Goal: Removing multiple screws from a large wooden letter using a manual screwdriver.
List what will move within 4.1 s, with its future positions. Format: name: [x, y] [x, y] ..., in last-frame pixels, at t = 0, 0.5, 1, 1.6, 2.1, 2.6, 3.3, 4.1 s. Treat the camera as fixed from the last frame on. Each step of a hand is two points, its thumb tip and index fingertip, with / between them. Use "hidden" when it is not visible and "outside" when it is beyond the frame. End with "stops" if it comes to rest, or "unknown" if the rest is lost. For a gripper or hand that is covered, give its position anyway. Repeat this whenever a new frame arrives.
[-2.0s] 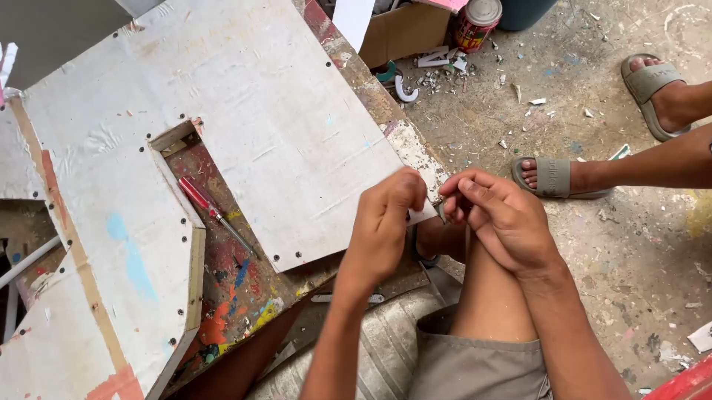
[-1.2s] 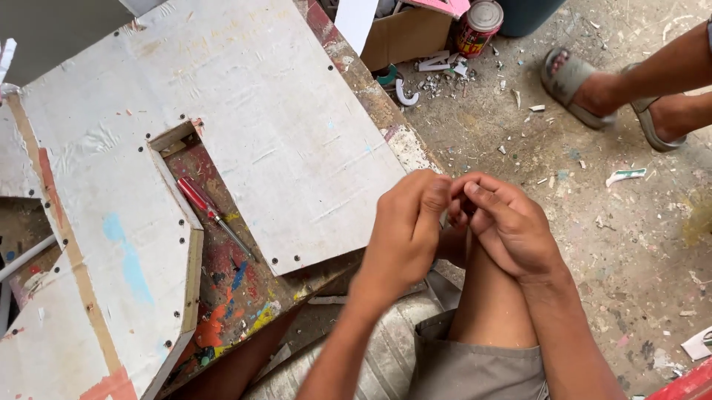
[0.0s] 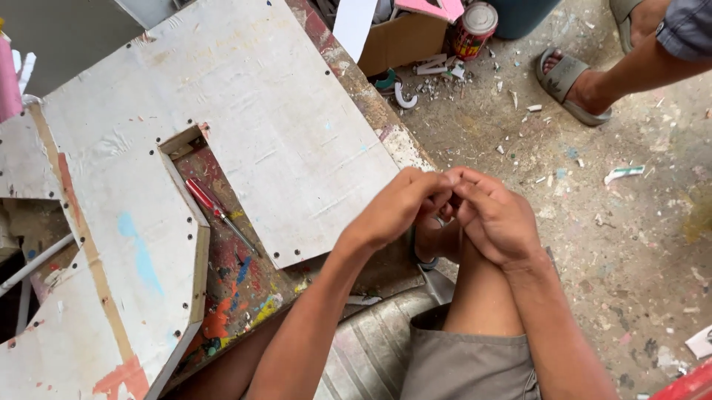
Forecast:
black drill bit: hidden hidden [390, 194] [385, 198] [313, 260] hidden hidden hidden
left hand: [456, 180]/[426, 214] [438, 173]/[426, 221] [379, 164]/[387, 210] [359, 176]/[393, 218] [282, 244]/[329, 280] [423, 331]/[409, 350] [422, 334]/[412, 354] [241, 285]/[234, 261]
right hand: [452, 180]/[437, 186] [455, 178]/[439, 183] [455, 179]/[437, 185] [458, 177]/[440, 183] [460, 186]/[444, 192] [447, 182]/[430, 189] [406, 218]/[393, 211] [433, 199]/[425, 209]

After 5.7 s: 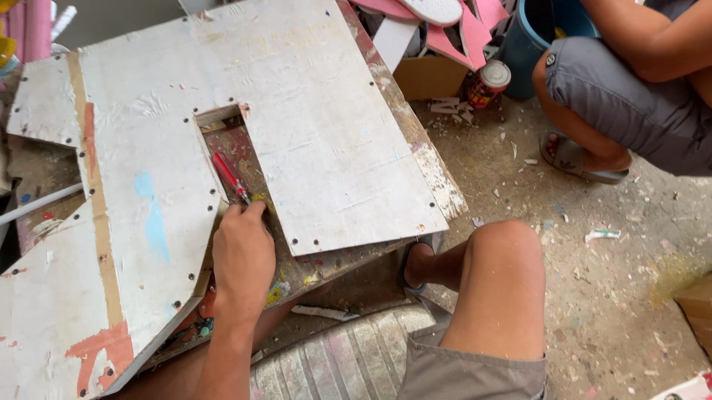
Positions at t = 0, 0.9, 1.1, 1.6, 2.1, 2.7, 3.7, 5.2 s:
red-handled screwdriver: [238, 188] [311, 268] [378, 274] [492, 243] [533, 223] [514, 213] [490, 217] [508, 204]
small black screw: hidden hidden hidden hidden hidden hidden [429, 228] [417, 210]
left hand: [252, 222]/[263, 210] [307, 280]/[318, 272] [386, 315]/[399, 314] [401, 244]/[406, 233] [428, 223]/[432, 218] [424, 228]/[433, 224] [423, 233]/[438, 225] [410, 215]/[413, 213]
right hand: outside [366, 256]/[340, 267] [381, 247]/[351, 251] [486, 236]/[478, 225] [527, 223]/[530, 208] [509, 211]/[517, 200] [483, 216]/[489, 200] [506, 202]/[516, 189]

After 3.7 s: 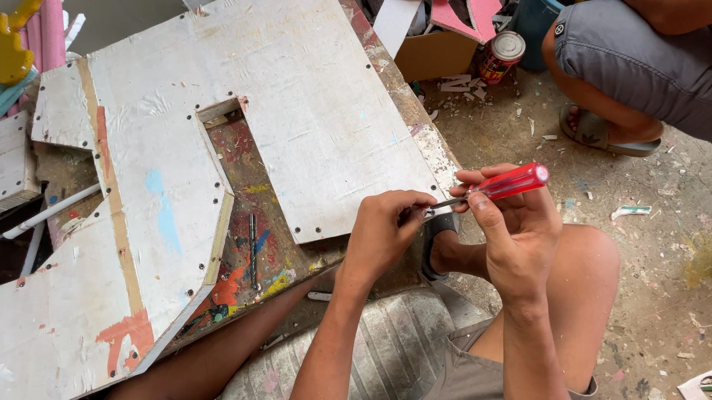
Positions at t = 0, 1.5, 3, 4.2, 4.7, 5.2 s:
red-handled screwdriver: [481, 193] [502, 180] [483, 178] stops
small black screw: [427, 209] [415, 191] [413, 196] stops
left hand: [421, 214]/[436, 205] [408, 197]/[411, 195] [395, 195]/[403, 188] [398, 197]/[403, 189] stops
right hand: [474, 193]/[481, 177] [501, 178]/[511, 164] [485, 176]/[495, 163] stops

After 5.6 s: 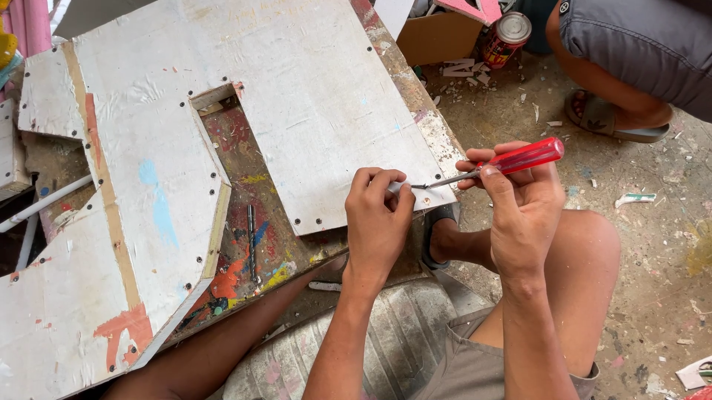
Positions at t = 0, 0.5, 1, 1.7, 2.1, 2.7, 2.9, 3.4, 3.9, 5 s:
red-handled screwdriver: [488, 169] [481, 174] [482, 177] [509, 178] [502, 178] [501, 179] [502, 180] [499, 179] [499, 180] [484, 183]
small black screw: [418, 187] [417, 186] [415, 183] [425, 198] [426, 197] [428, 197] [429, 198] [426, 198] [428, 199] [421, 203]
left hand: [404, 185]/[406, 180] [404, 186]/[407, 181] [405, 186]/[408, 181] [367, 175]/[376, 172] [374, 177]/[381, 177] [376, 178]/[385, 179] [377, 178]/[385, 180] [377, 179]/[386, 180] [377, 178]/[386, 180] [414, 207]/[428, 200]
right hand: [489, 166]/[500, 151] [480, 175]/[476, 160] [492, 195]/[501, 162] [521, 182]/[537, 158] [514, 182]/[531, 160] [511, 185]/[527, 161] [510, 184]/[527, 162] [508, 183]/[524, 161] [507, 183]/[523, 161] [489, 178]/[511, 166]

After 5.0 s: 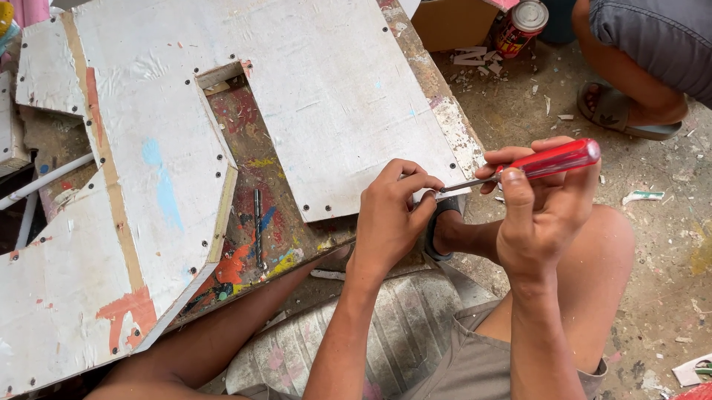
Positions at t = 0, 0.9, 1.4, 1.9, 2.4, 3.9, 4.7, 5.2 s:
red-handled screwdriver: [508, 173] [481, 167] [489, 168] [484, 168] [488, 165] [474, 166] [470, 171] [487, 180]
left hand: [428, 197]/[443, 189] [447, 194]/[445, 186] [448, 193]/[448, 185] [443, 194]/[448, 186] [445, 194]/[447, 189] [436, 194]/[434, 199] [440, 196]/[441, 199] [450, 189]/[453, 191]
right hand: [515, 168]/[539, 155] [489, 172]/[514, 139] [468, 156]/[510, 146] [483, 178]/[476, 149] [471, 156]/[504, 123] [449, 171]/[496, 152] [438, 172]/[488, 144] [462, 188]/[453, 162]

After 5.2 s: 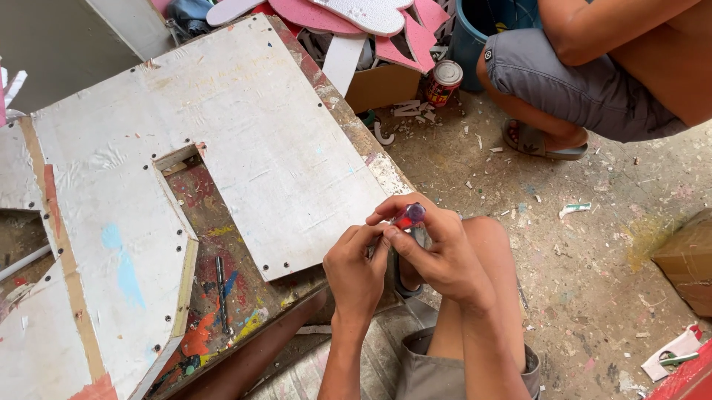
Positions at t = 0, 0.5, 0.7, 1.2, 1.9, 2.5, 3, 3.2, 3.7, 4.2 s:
red-handled screwdriver: [402, 222] [396, 224] [396, 208] [404, 221] [402, 223] [394, 223] [387, 222] [396, 208] stops
right hand: [384, 231]/[374, 211] [388, 233]/[377, 212] [377, 217]/[391, 204] [405, 225]/[393, 193] [406, 234]/[397, 207] [398, 234]/[394, 207] [384, 225]/[385, 214] [378, 208]/[409, 205] [410, 228]/[391, 197] [382, 204]/[406, 192]

